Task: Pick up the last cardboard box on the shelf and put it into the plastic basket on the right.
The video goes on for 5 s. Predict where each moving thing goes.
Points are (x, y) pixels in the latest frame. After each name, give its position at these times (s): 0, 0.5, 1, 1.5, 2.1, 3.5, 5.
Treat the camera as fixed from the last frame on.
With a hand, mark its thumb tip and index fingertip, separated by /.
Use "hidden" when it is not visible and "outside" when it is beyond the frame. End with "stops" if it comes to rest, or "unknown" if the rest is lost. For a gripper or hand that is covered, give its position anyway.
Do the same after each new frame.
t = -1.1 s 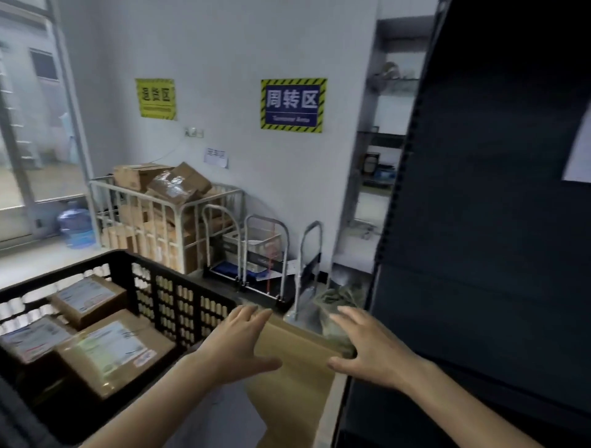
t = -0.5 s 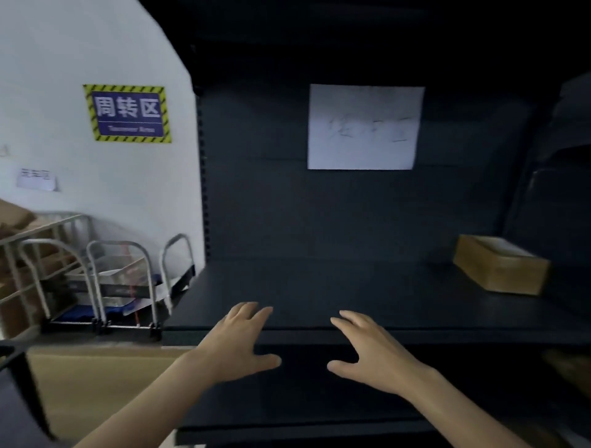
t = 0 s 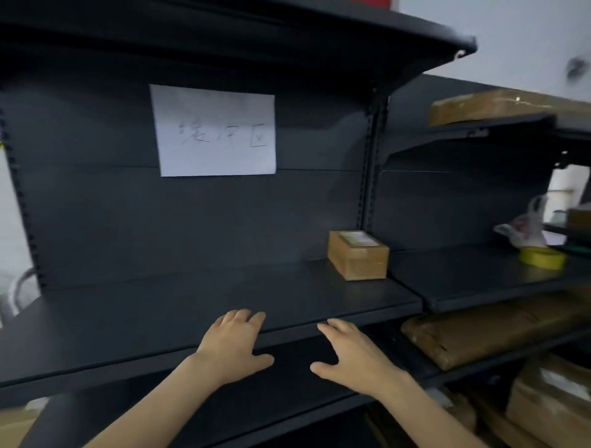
small cardboard box with shipping label: (357, 255) (357, 255) (357, 255) (362, 255) (354, 246) (68, 319) hidden
left hand: (278, 350)/(267, 303) (335, 298)/(325, 267) (348, 259)/(332, 254) (348, 242)/(353, 252) (350, 248)/(338, 242) (42, 373)/(5, 338) unknown
right hand: (309, 359)/(315, 315) (368, 304)/(374, 277) (379, 255)/(387, 246) (378, 242)/(372, 250) (372, 250)/(366, 241) (121, 331)/(100, 309) unknown

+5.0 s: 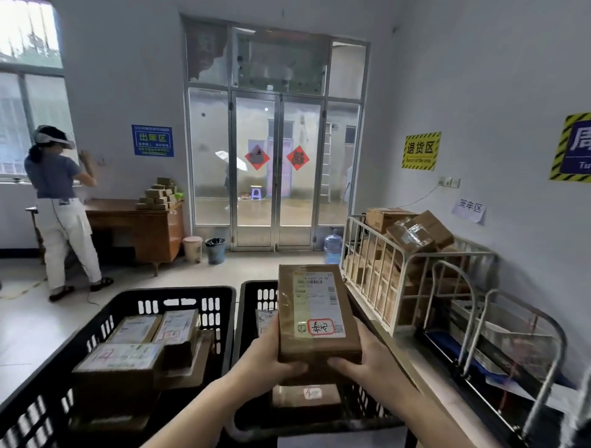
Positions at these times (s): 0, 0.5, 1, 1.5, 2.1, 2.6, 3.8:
small cardboard box with shipping label: (317, 320) (293, 300) (280, 289) (273, 291) (271, 298) stops
left hand: (308, 365)/(299, 304) (282, 337)/(276, 298) (268, 318)/(260, 295) (265, 316)/(252, 296) (263, 317)/(250, 300) (263, 319)/(253, 299) (266, 319)/(260, 281)
right hand: (322, 358)/(328, 318) (298, 327)/(303, 297) (285, 311)/(290, 287) (280, 309)/(284, 285) (278, 313)/(281, 291) (283, 320)/(288, 295) (285, 319)/(290, 285)

